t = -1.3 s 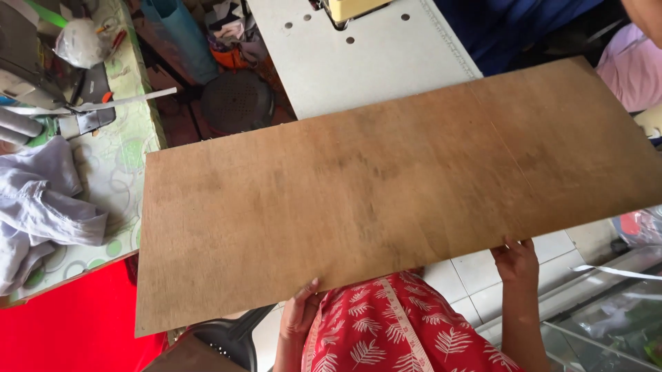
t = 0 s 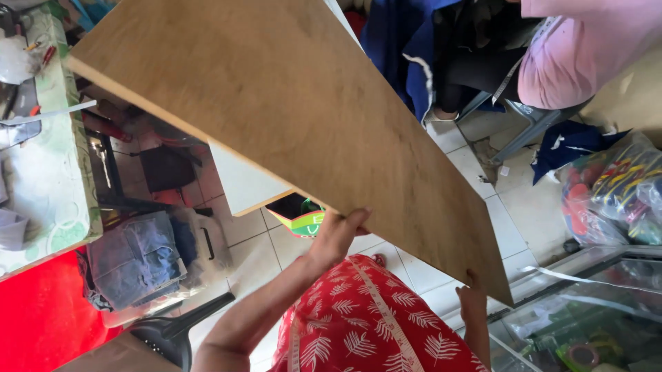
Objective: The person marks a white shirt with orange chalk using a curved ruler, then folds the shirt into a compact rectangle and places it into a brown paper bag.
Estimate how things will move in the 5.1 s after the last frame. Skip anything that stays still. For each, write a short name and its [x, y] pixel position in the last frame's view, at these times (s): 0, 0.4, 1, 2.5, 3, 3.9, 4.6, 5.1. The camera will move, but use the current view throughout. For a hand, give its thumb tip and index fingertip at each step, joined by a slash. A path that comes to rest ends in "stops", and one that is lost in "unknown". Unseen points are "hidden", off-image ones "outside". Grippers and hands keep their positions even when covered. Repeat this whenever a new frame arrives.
rectangular plywood board: [321, 129] [370, 122] [402, 93] [352, 77] [351, 88] [361, 91] [365, 103] [361, 127]
left hand: [367, 210]/[370, 208] [396, 185]/[404, 176] [429, 119]/[422, 122] [382, 82]/[379, 63] [378, 80]/[376, 64] [384, 84]/[380, 68] [388, 84]/[385, 69] [387, 93]/[387, 73]
right hand: [463, 288]/[467, 269] [444, 266]/[447, 244] [447, 227]/[450, 217] [387, 121]/[385, 113] [375, 125]/[371, 117] [393, 152]/[391, 136] [378, 157]/[375, 151] [408, 220]/[411, 218]

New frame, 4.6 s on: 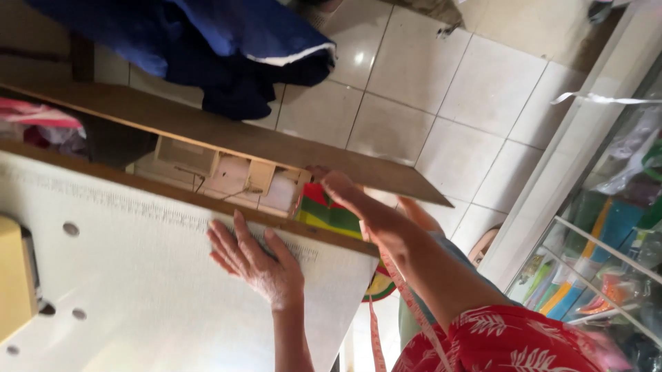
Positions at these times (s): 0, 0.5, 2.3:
rectangular plywood board: [243, 139] [268, 151] [237, 151]
left hand: [264, 231]/[234, 217] [276, 233]/[244, 219] [288, 246]/[265, 232]
right hand: [325, 181]/[314, 175] [416, 201]/[414, 190] [372, 217]/[378, 213]

